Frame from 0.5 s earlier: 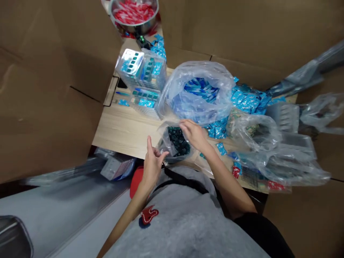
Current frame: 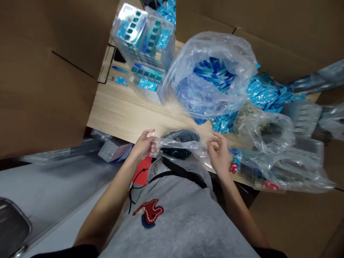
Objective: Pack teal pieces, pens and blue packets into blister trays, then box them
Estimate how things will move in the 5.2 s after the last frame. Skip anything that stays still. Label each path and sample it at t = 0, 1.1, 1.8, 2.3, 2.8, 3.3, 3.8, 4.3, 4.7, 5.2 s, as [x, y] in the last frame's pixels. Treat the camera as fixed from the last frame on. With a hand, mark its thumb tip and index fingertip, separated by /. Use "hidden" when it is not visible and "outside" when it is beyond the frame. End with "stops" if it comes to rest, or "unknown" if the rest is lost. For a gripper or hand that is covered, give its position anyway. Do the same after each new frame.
clear plastic bag of dark teal pieces: [179, 145] [179, 144] [178, 143] [175, 142] [178, 148] [178, 139] [183, 133] [222, 133] stops
left hand: [155, 137]/[154, 132] [164, 147]/[149, 131] [161, 149]/[159, 157] [163, 146]/[150, 135] [170, 138]/[168, 143] [176, 123]/[171, 120] [178, 114]/[175, 118] [224, 116]/[218, 123] [223, 137]/[229, 122] [222, 136]/[224, 135]

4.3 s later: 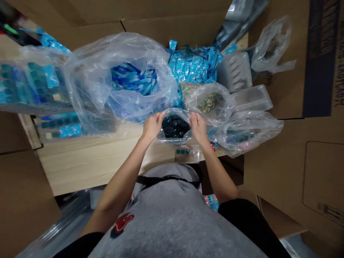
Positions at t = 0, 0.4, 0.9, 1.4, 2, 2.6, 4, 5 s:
clear blister insert with teal pieces: [187, 154] [187, 154] [186, 153] [158, 156] [151, 163] [151, 163] [149, 154] [147, 154]
small teal square piece: hidden hidden hidden hidden [158, 202] [152, 193] [153, 149] [153, 149]
left hand: [164, 112]/[164, 121] [177, 131]/[173, 113] [173, 131]/[176, 129] [169, 129]/[169, 123] [156, 212]/[153, 208] [149, 191]/[154, 190] [143, 158]/[141, 151] [144, 179]/[145, 176]
right hand: [193, 110]/[189, 119] [180, 135]/[183, 121] [196, 155]/[196, 152] [166, 154]/[166, 153] [153, 216]/[150, 207] [155, 198]/[147, 189] [177, 130]/[171, 122] [147, 183]/[143, 178]

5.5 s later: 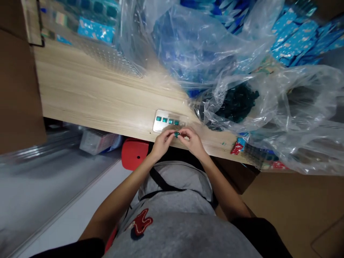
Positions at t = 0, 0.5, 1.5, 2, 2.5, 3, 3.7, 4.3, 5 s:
clear blister insert with teal pieces: [169, 123] [169, 123] [156, 121] [155, 121] [158, 120] [156, 122] [72, 72] [43, 24] [68, 40]
blister tray with pen and blue packet: [58, 29] [58, 29] [58, 29] [58, 29] [58, 29] [58, 29] [58, 29] [58, 29] [62, 36]
small teal square piece: [177, 123] [177, 123] [177, 123] [177, 123] [164, 119] [160, 121] [83, 75] [40, 10] [68, 33]
small teal square piece: [176, 134] [182, 124] [168, 120] [168, 120] [171, 120] [166, 123] [85, 78] [54, 13] [79, 37]
left hand: [174, 133]/[176, 132] [171, 135]/[174, 137] [164, 133]/[165, 131] [170, 127]/[170, 126] [173, 126]/[170, 125] [164, 131]/[166, 131] [106, 98]/[107, 74] outside/[0, 4] [38, 26]/[45, 21]
right hand: [179, 135]/[178, 133] [181, 127]/[178, 125] [177, 129]/[172, 126] [195, 139]/[190, 136] [172, 127]/[173, 127] [173, 124]/[173, 123] [85, 69]/[92, 70] [64, 27]/[77, 29] [79, 40]/[84, 40]

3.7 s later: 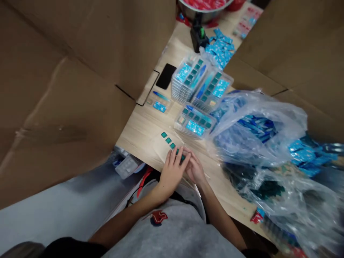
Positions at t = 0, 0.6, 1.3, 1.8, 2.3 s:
clear blister insert with teal pieces: [171, 147] [152, 104] [155, 108] [159, 103] [197, 120]
blister tray with pen and blue packet: [159, 102] [159, 102] [155, 108] [157, 103] [196, 122]
small teal square piece: [178, 152] [157, 101] [160, 106] [168, 98] [206, 122]
small teal square piece: [183, 158] [163, 105] [165, 111] [179, 107] [211, 127]
left hand: [183, 165]/[190, 153] [138, 95]/[139, 96] [145, 101]/[148, 97] [131, 84]/[135, 77] [185, 108]/[185, 104]
right hand: [186, 155]/[183, 149] [163, 110]/[166, 108] [164, 113]/[165, 112] [177, 113]/[183, 107] [213, 127]/[212, 125]

